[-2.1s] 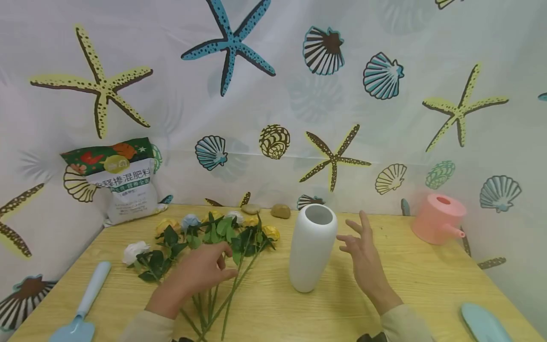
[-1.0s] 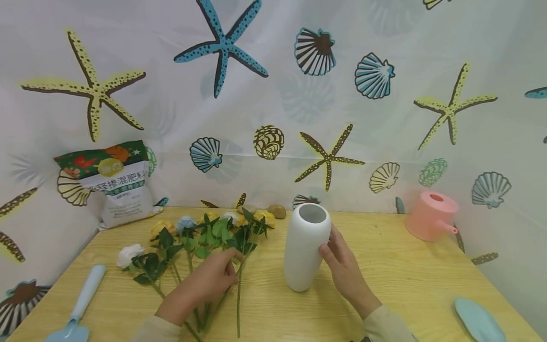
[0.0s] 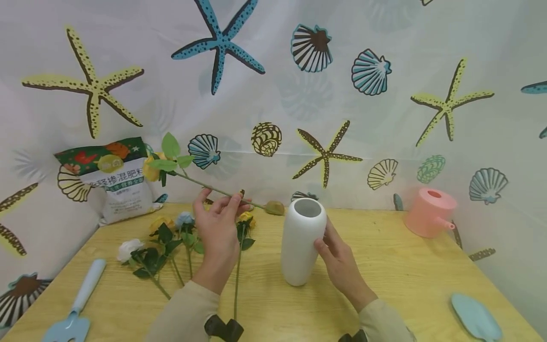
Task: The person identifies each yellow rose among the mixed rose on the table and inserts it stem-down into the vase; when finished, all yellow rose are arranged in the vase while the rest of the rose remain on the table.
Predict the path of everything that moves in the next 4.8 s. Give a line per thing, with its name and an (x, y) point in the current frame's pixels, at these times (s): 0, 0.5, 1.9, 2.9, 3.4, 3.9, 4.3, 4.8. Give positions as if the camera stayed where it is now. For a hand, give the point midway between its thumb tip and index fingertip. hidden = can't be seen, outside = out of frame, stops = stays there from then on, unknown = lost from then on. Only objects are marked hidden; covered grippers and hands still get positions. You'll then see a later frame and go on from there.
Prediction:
yellow rose with pale leaves: (197, 181) (228, 149) (296, 191) (308, 194) stops
yellow rose with dark leaves: (239, 258) (239, 258) (239, 258) (239, 258) (239, 258) (237, 258) (240, 257) (242, 235)
left hand: (220, 187) (253, 171) (287, 188) (248, 218) (237, 243) (237, 247) (236, 250) (237, 227)

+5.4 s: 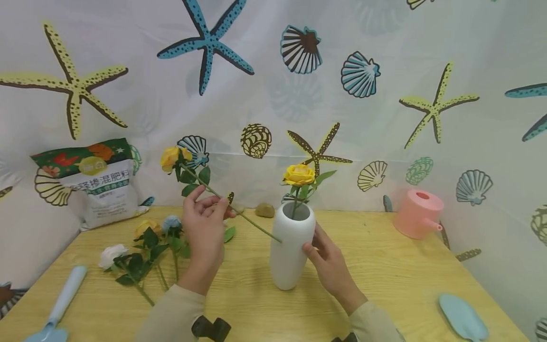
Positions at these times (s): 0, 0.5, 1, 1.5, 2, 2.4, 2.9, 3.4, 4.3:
yellow rose with dark leaves: (214, 193) (220, 159) (259, 167) (279, 179) (284, 182) (287, 184) (287, 182) (294, 188) (295, 192)
left hand: (213, 188) (222, 160) (259, 172) (275, 181) (277, 186) (274, 189) (270, 199) (278, 199) (201, 211)

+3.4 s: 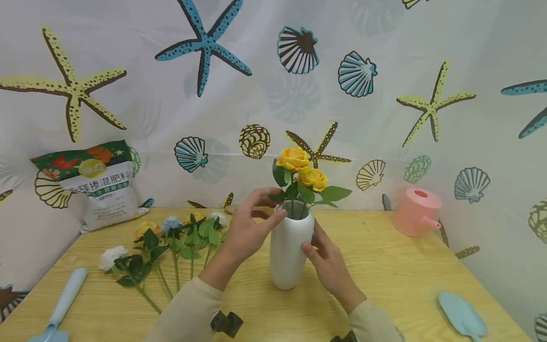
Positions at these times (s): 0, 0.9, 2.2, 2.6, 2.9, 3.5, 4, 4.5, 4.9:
yellow rose with mixed green leaves: (192, 252) (192, 252) (194, 254) (207, 216) (211, 177) (220, 153) (258, 171) (264, 182) (276, 187)
left hand: (276, 199) (200, 211) (192, 244) (205, 211) (213, 176) (223, 154) (254, 172) (265, 183) (275, 197)

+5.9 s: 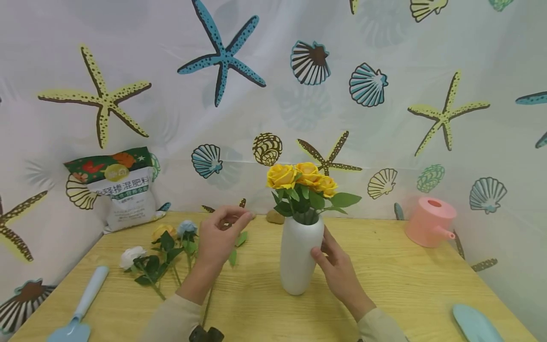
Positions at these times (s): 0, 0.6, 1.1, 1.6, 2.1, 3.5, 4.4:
yellow rose with dark leaves: (174, 265) (174, 265) (176, 266) (181, 257) (225, 220) (289, 181) (300, 216)
left hand: (244, 210) (178, 236) (174, 247) (174, 237) (209, 214) (278, 189) (290, 217)

